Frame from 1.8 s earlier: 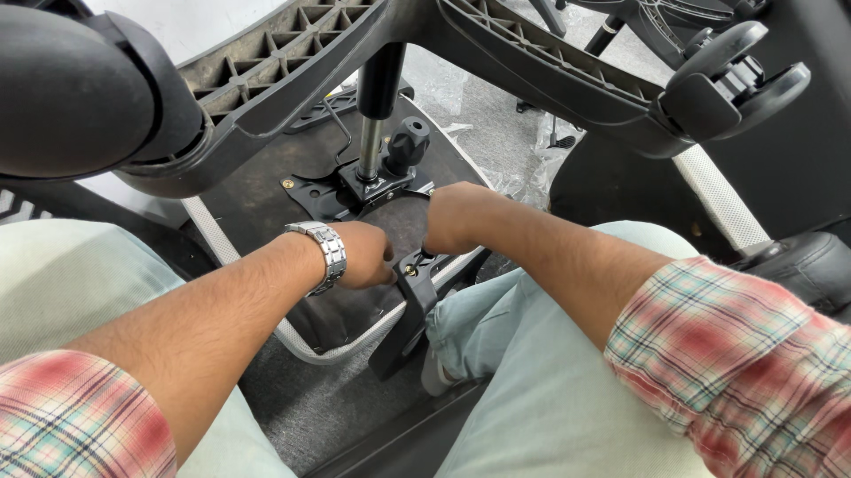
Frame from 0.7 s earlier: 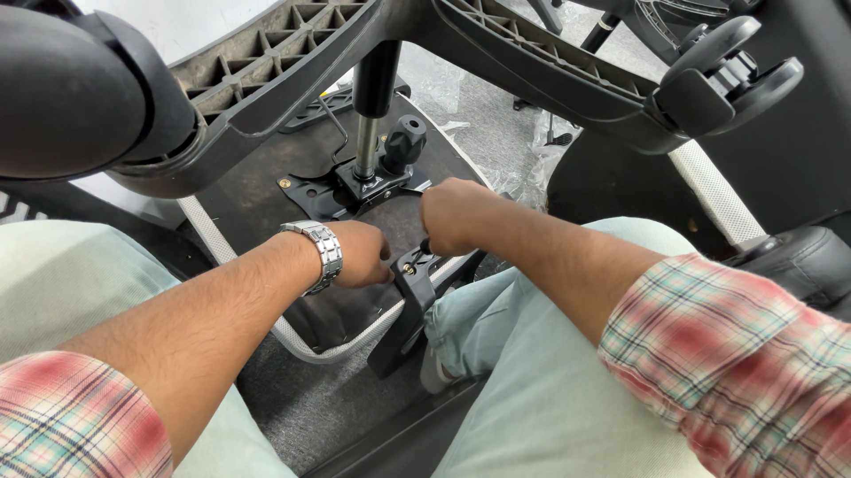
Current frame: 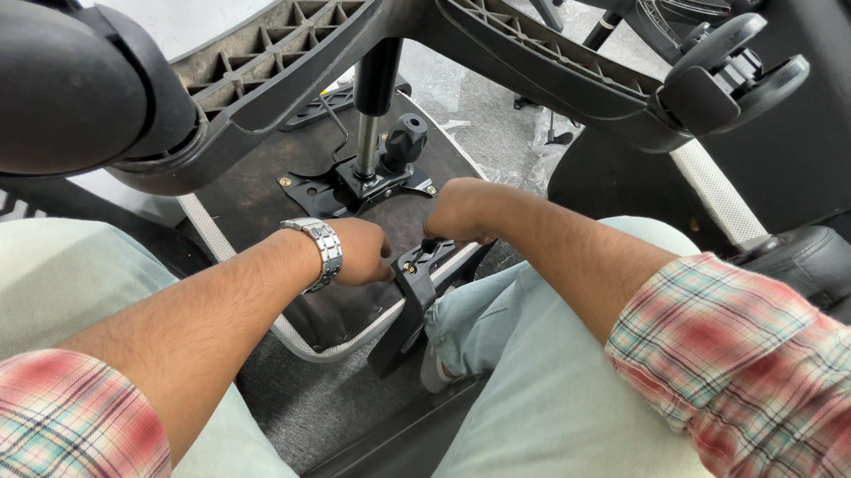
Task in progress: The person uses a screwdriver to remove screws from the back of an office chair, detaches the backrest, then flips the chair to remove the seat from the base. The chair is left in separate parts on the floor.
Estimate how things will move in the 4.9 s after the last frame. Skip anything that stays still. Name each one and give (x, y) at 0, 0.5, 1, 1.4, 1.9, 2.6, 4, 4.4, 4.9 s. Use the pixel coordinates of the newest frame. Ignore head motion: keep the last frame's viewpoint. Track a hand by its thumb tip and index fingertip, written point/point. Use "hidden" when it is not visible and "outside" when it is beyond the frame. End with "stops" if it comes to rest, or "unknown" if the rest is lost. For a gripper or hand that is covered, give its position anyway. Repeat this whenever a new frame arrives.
right hand: (428, 234)/(463, 245) (448, 241)/(431, 238) (436, 237)/(473, 245) (450, 236)/(439, 239) (437, 234)/(471, 248) (413, 219)/(440, 238) (438, 236)/(458, 236) (446, 245)/(427, 231) (436, 236)/(461, 233)

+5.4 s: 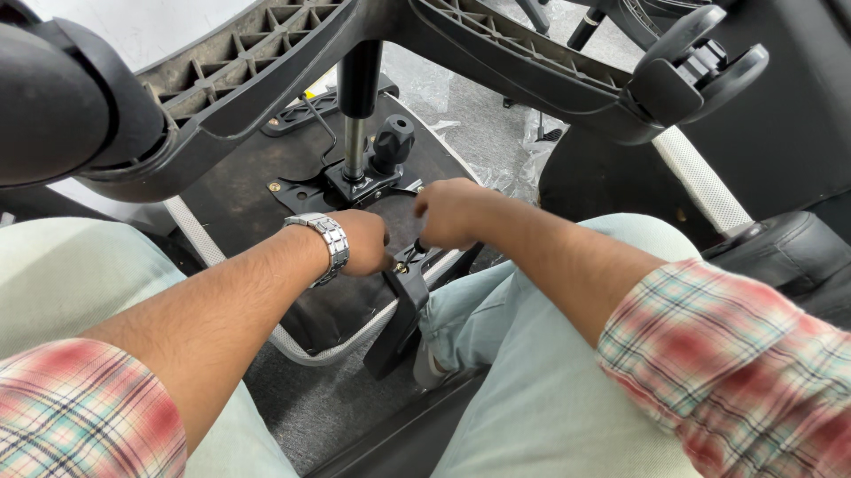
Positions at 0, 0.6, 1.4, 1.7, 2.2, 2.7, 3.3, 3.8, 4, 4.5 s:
left hand: (394, 265)/(373, 256) (393, 262)/(379, 253) (391, 257)/(380, 250) (387, 252)/(382, 249) (387, 257)/(382, 253) (392, 260)/(386, 254) (395, 261)/(387, 248) (392, 258)/(381, 252) (387, 238)/(373, 243) (388, 236)/(379, 239)
right hand: (432, 240)/(424, 221) (441, 244)/(423, 238) (433, 238)/(444, 236) (425, 243)/(425, 223) (424, 233)/(457, 250) (421, 247)/(428, 224) (431, 246)/(424, 238) (411, 219)/(435, 202) (418, 231)/(452, 226) (413, 231)/(445, 226)

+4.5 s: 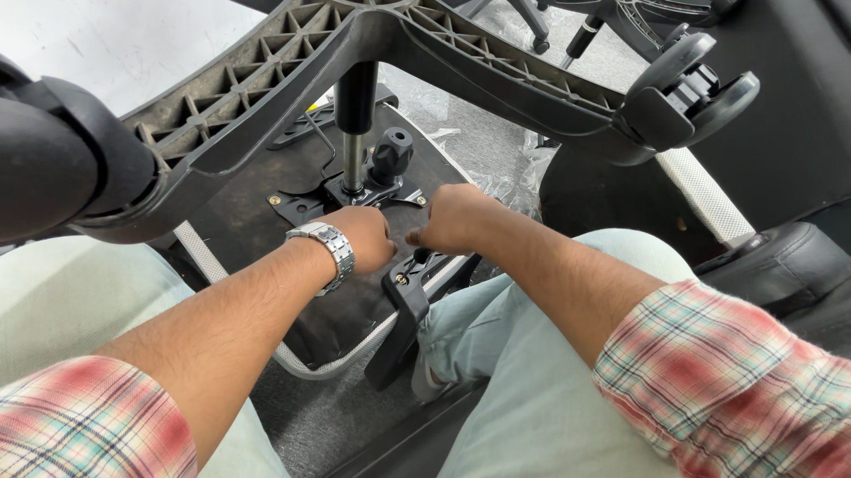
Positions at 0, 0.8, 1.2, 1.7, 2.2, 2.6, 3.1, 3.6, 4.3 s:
left hand: (390, 247)/(381, 250) (394, 251)/(382, 250) (396, 250)/(387, 248) (400, 246)/(396, 228) stops
right hand: (414, 242)/(447, 236) (417, 230)/(433, 226) (407, 241)/(430, 220) (421, 245)/(409, 230) (420, 242)/(433, 231) (405, 221)/(440, 210) (420, 243)/(416, 216) (422, 240)/(415, 221) (421, 243)/(406, 223)

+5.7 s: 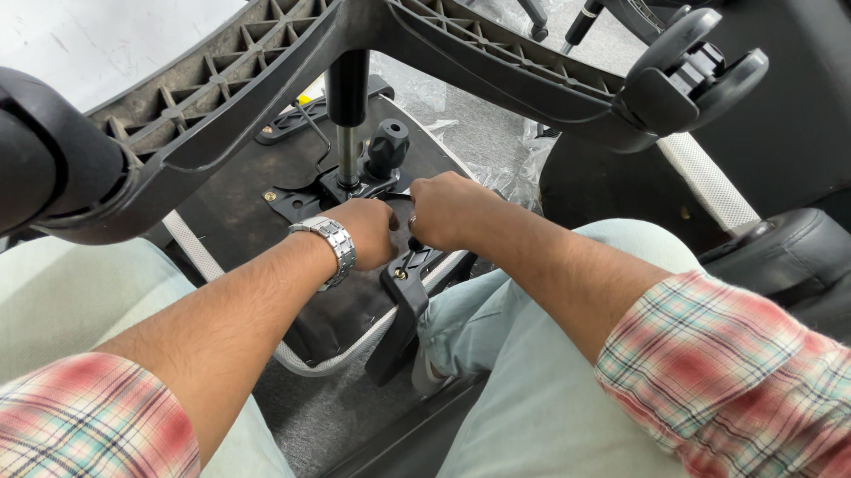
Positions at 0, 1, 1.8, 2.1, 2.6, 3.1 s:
right hand: (418, 222)/(425, 206) (415, 235)/(412, 215) (419, 235)/(418, 213) (405, 233)/(427, 210) (422, 239)/(408, 223) (411, 216)/(405, 206)

